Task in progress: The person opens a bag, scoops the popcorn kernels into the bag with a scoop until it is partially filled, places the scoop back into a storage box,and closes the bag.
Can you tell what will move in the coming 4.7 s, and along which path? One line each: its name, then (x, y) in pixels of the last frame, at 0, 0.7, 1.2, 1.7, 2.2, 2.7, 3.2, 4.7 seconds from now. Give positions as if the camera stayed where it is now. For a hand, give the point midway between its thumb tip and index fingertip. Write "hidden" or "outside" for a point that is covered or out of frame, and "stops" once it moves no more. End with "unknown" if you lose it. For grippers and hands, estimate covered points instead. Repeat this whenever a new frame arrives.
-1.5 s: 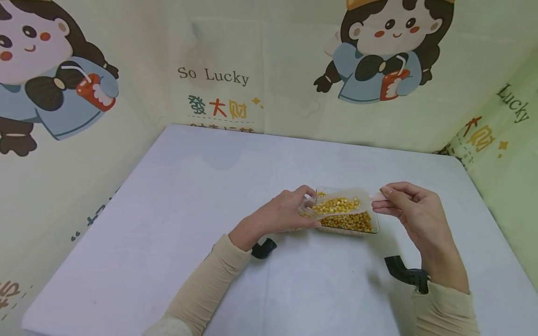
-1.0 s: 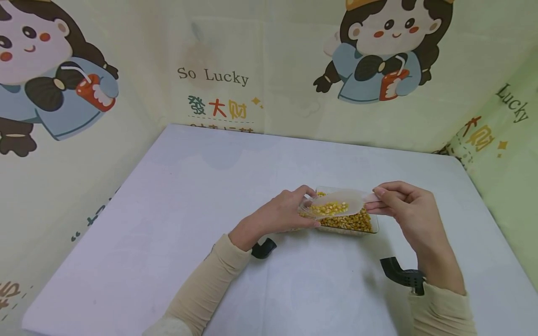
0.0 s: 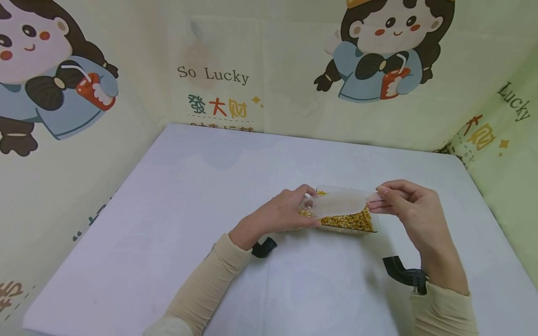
translucent plastic scoop: (344, 202) (365, 198) (372, 203) (374, 207) (372, 209) (367, 209) (357, 210) (351, 208)
right hand: (380, 192) (405, 191) (408, 194) (408, 197) (402, 197) (395, 198) (385, 201) (380, 202)

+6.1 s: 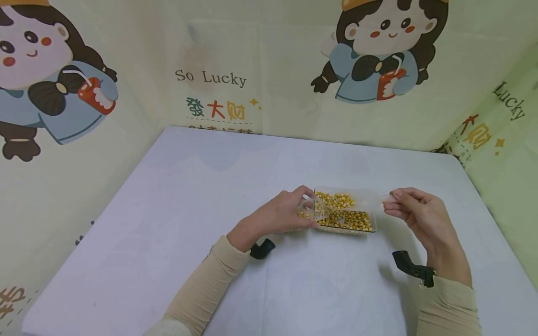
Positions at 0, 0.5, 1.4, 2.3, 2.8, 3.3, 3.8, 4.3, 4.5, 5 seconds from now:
translucent plastic scoop: (359, 201) (359, 199) (348, 200) (344, 201) (358, 195) (360, 194) (359, 202) (356, 209) stops
small clear zip bag: (307, 210) (306, 210) (307, 210) (305, 209) (306, 210) (305, 215) (303, 213) (299, 206) stops
left hand: (317, 214) (317, 214) (317, 213) (317, 212) (317, 207) (315, 209) (314, 198) (305, 186) (302, 185) (300, 184)
right hand: (395, 195) (397, 192) (387, 191) (383, 192) (400, 190) (401, 189) (392, 195) (386, 201) (386, 200) (383, 189)

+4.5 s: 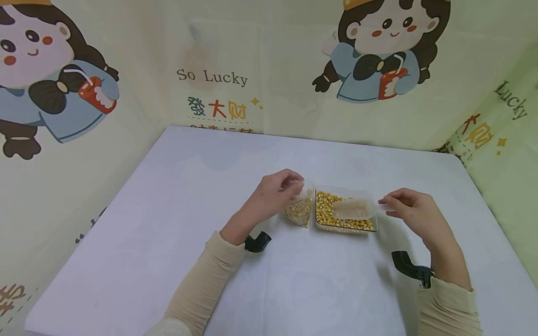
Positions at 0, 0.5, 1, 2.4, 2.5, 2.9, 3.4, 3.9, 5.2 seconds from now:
left hand: (303, 184) (301, 183) (299, 176) (287, 194) (285, 194) (280, 192) (283, 192) (288, 191) (298, 193)
right hand: (388, 199) (384, 189) (350, 189) (321, 191) (320, 192) (323, 192) (322, 195) (320, 193) (310, 195)

